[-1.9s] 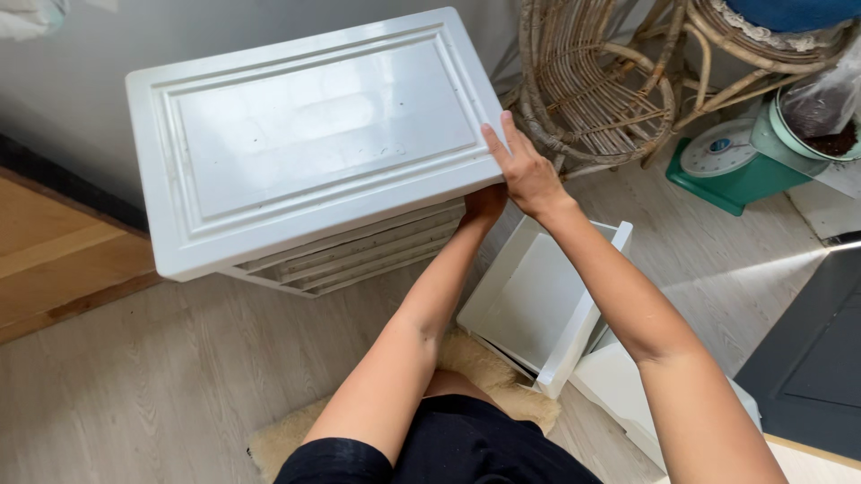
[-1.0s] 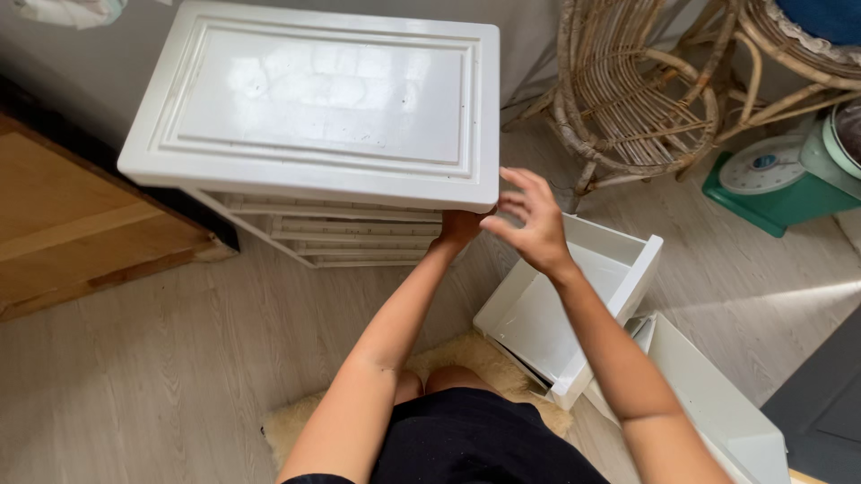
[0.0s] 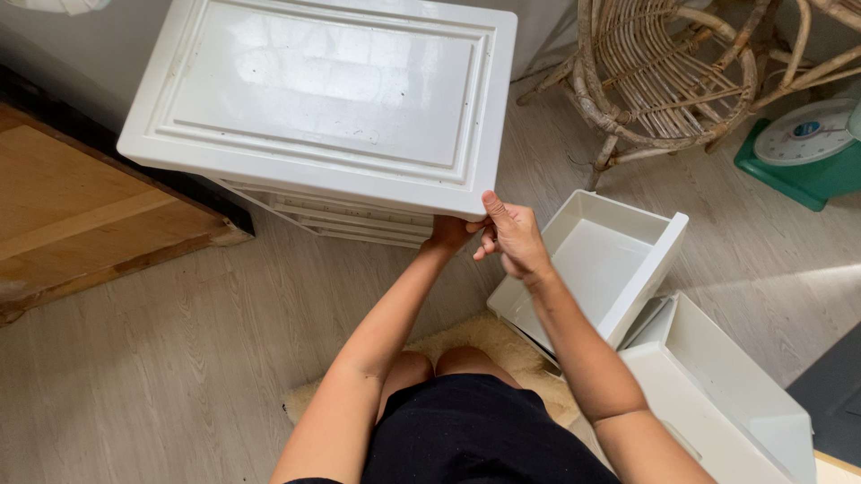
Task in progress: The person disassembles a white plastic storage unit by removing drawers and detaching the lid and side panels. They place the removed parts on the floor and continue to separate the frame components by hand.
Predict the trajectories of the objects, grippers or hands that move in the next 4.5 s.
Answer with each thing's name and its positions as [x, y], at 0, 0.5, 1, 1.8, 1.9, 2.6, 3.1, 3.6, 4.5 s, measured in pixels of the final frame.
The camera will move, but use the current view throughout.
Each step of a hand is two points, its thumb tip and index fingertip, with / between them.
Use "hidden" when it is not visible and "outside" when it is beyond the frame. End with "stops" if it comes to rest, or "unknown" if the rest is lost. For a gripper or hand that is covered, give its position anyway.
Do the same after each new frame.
white plastic lid: [330, 89] [320, 89] [334, 75] [380, 96] [397, 89] [444, 81] [445, 85] [440, 79] [434, 82]
white plastic storage unit frame: [350, 208] [342, 210] [354, 203] [399, 226] [395, 228] [420, 231] stops
left hand: [492, 205]/[480, 196] [476, 207]/[468, 188] [310, 168]/[314, 148] [274, 240]/[288, 233] [300, 251]/[314, 243] [467, 290]/[493, 248] [327, 208]/[281, 172] [336, 192]/[315, 163] [356, 201]/[283, 184]
right hand: [492, 194]/[472, 218] [459, 201]/[460, 149] [464, 157]/[419, 132] [491, 159]/[506, 92] [454, 171]/[461, 120] [383, 195]/[360, 145] [344, 207]/[308, 151] [342, 185]/[306, 127] [540, 42]/[558, 33]

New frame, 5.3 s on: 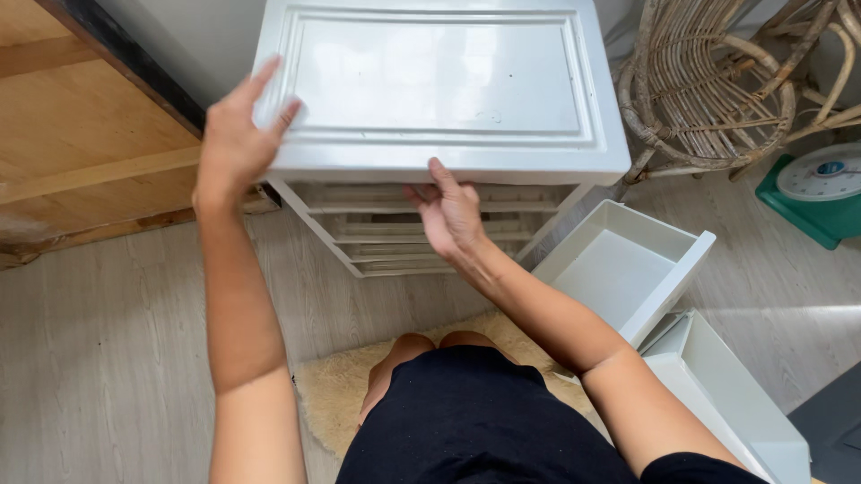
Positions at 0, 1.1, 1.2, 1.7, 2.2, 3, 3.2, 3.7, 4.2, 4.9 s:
white plastic lid: [436, 78] [430, 135] [427, 122] [367, 112] [330, 127] [346, 135] [344, 134] [377, 110] [379, 106] [368, 97]
white plastic storage unit frame: [428, 210] [424, 248] [416, 239] [380, 233] [360, 267] [367, 261] [348, 250] [342, 224] [342, 220] [351, 215]
left hand: [298, 113]/[274, 69] [358, 198]/[358, 186] [348, 169]/[354, 155] [273, 125]/[224, 108] [283, 181]/[233, 157] [299, 215]/[303, 184] [450, 307]/[415, 252] [466, 255]/[445, 223] [464, 248]/[443, 218] [466, 251]/[454, 238]
right hand: [434, 164]/[428, 161] [622, 97]/[587, 97] [616, 97]/[588, 91] [528, 98]/[548, 116] [449, 96]/[483, 111] [450, 91]/[485, 99] [450, 85]/[488, 93] [449, 267]/[397, 260] [424, 255]/[411, 250] [549, 128]/[550, 122]

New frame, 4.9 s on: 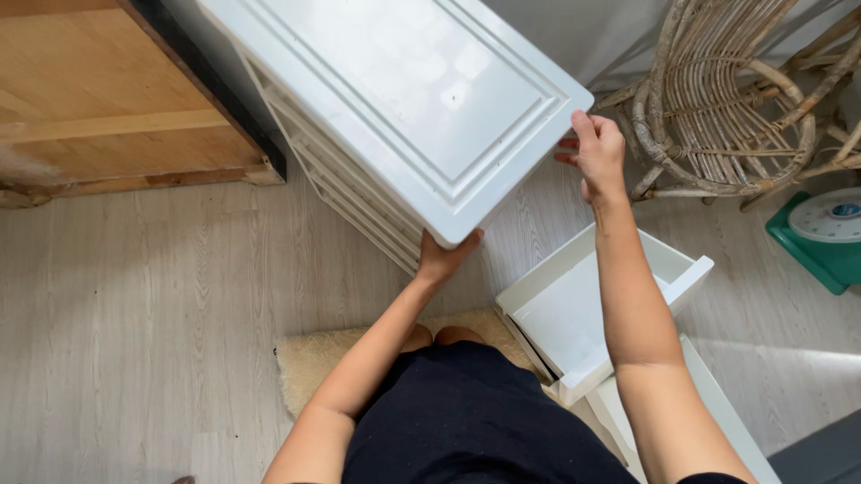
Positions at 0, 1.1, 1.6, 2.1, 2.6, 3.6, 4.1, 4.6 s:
white plastic lid: [397, 67] [370, 101] [414, 85] [441, 59] [455, 58] [451, 21] [483, 29] [485, 25]
white plastic storage unit frame: [366, 186] [359, 242] [372, 184] [424, 179] [438, 184] [439, 147] [437, 127] [439, 129]
left hand: [477, 234]/[465, 220] [383, 225]/[337, 176] [447, 198]/[409, 162] [528, 158]/[510, 150] [519, 169]/[505, 170] [464, 99]/[443, 79] [490, 48]/[488, 41] [480, 39]/[482, 28]
right hand: [575, 117]/[575, 112] [507, 98]/[525, 117] [559, 72]/[566, 58] [530, 195]/[589, 154] [527, 181]/[580, 151] [547, 145]/[588, 98] [600, 104]/[606, 45] [629, 104]/[628, 86]

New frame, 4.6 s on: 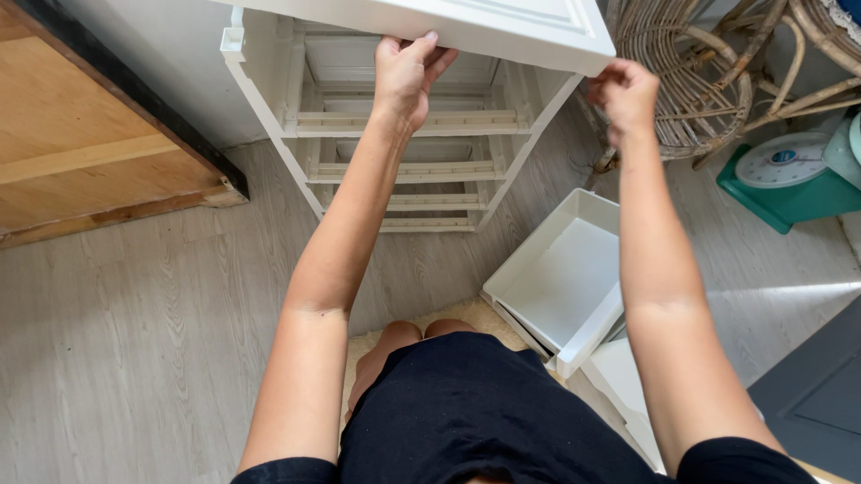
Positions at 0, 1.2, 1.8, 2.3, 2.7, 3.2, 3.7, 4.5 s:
white plastic lid: [437, 16] [395, 16] [351, 62] [330, 93] [322, 126] [431, 108] [467, 93] [433, 43]
white plastic storage unit frame: [404, 132] [405, 157] [385, 198] [410, 240] [411, 273] [422, 262] [413, 266] [429, 174]
left hand: [431, 34]/[433, 21] [377, 86]/[376, 81] [449, 208]/[443, 186] [373, 241]/[360, 206] [349, 281]/[344, 239] [289, 179]/[321, 167] [370, 263]/[296, 212] [326, 147]/[261, 107]
right hand: [599, 82]/[597, 63] [562, 121]/[566, 118] [465, 217]/[482, 194] [570, 116]/[559, 124] [487, 131]/[483, 123] [489, 253]/[507, 243] [516, 204]/[496, 133] [549, 134]/[529, 89]

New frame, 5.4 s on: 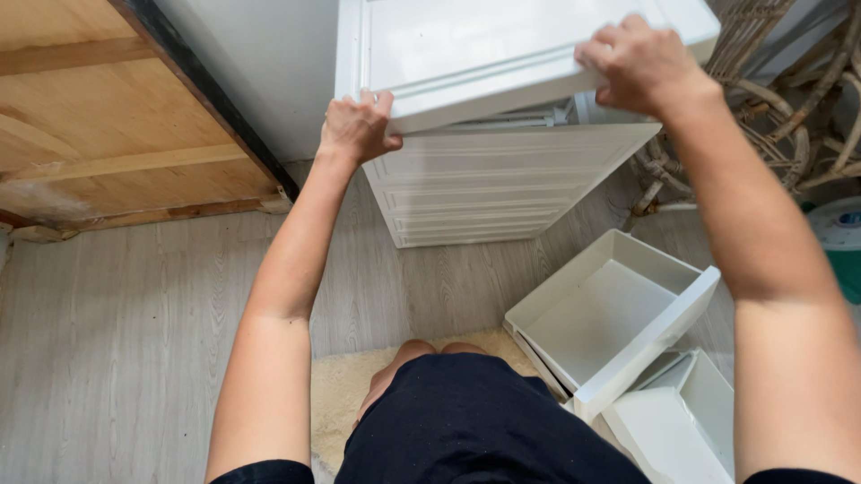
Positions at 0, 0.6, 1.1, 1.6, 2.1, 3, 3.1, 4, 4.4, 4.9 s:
white plastic lid: [511, 38] [501, 26] [502, 43] [519, 42] [529, 28] [538, 66] [541, 69] [535, 57] [523, 69] [543, 40]
white plastic storage unit frame: [491, 168] [479, 160] [477, 174] [488, 175] [498, 167] [478, 192] [477, 195] [459, 192] [476, 190] [500, 188]
white rectangular plastic panel: [504, 151] [502, 149] [455, 276] stops
left hand: [392, 136]/[375, 110] [393, 130]/[384, 85] [395, 130]/[390, 99] [398, 139]/[376, 105] [405, 151]/[388, 116] [372, 84]/[387, 77] [372, 83]/[390, 79] [385, 96]/[394, 82] [344, 63]/[377, 70] [335, 64]/[374, 70]
right hand: [602, 86]/[584, 56] [595, 60]/[611, 43] [425, 109]/[402, 85] [467, 107]/[431, 86] [491, 113]/[453, 91] [362, 42]/[384, 42] [353, 45]/[387, 46] [353, 59]/[373, 47] [563, 156]/[547, 154] [511, 127]/[521, 110]

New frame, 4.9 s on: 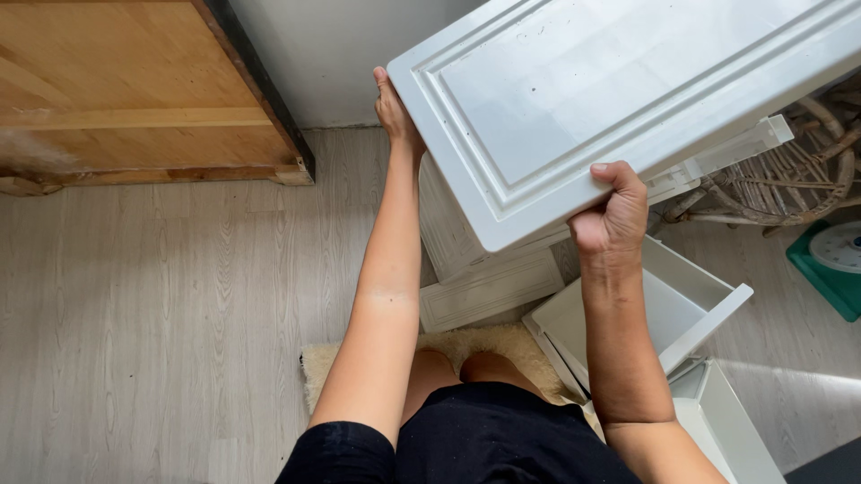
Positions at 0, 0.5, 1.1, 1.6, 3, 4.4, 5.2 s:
white plastic lid: [632, 67] [628, 58] [609, 52] [616, 55] [672, 92] [300, 271] [318, 259]
white plastic storage unit frame: [552, 215] [559, 204] [561, 202] [561, 203] [502, 178] [441, 181] [441, 181]
left hand: [376, 72]/[418, 80] [376, 76]/[412, 75] [366, 85]/[401, 78] [362, 82]/[404, 89] [455, 177]/[427, 140] [282, 374]/[251, 360] [349, 329]/[322, 313]
right hand: [599, 166]/[601, 144] [617, 153]/[610, 130] [617, 141]/[609, 120] [606, 149]/[605, 127] [680, 183]/[683, 146] [385, 269]/[364, 243] [456, 321]/[439, 285]

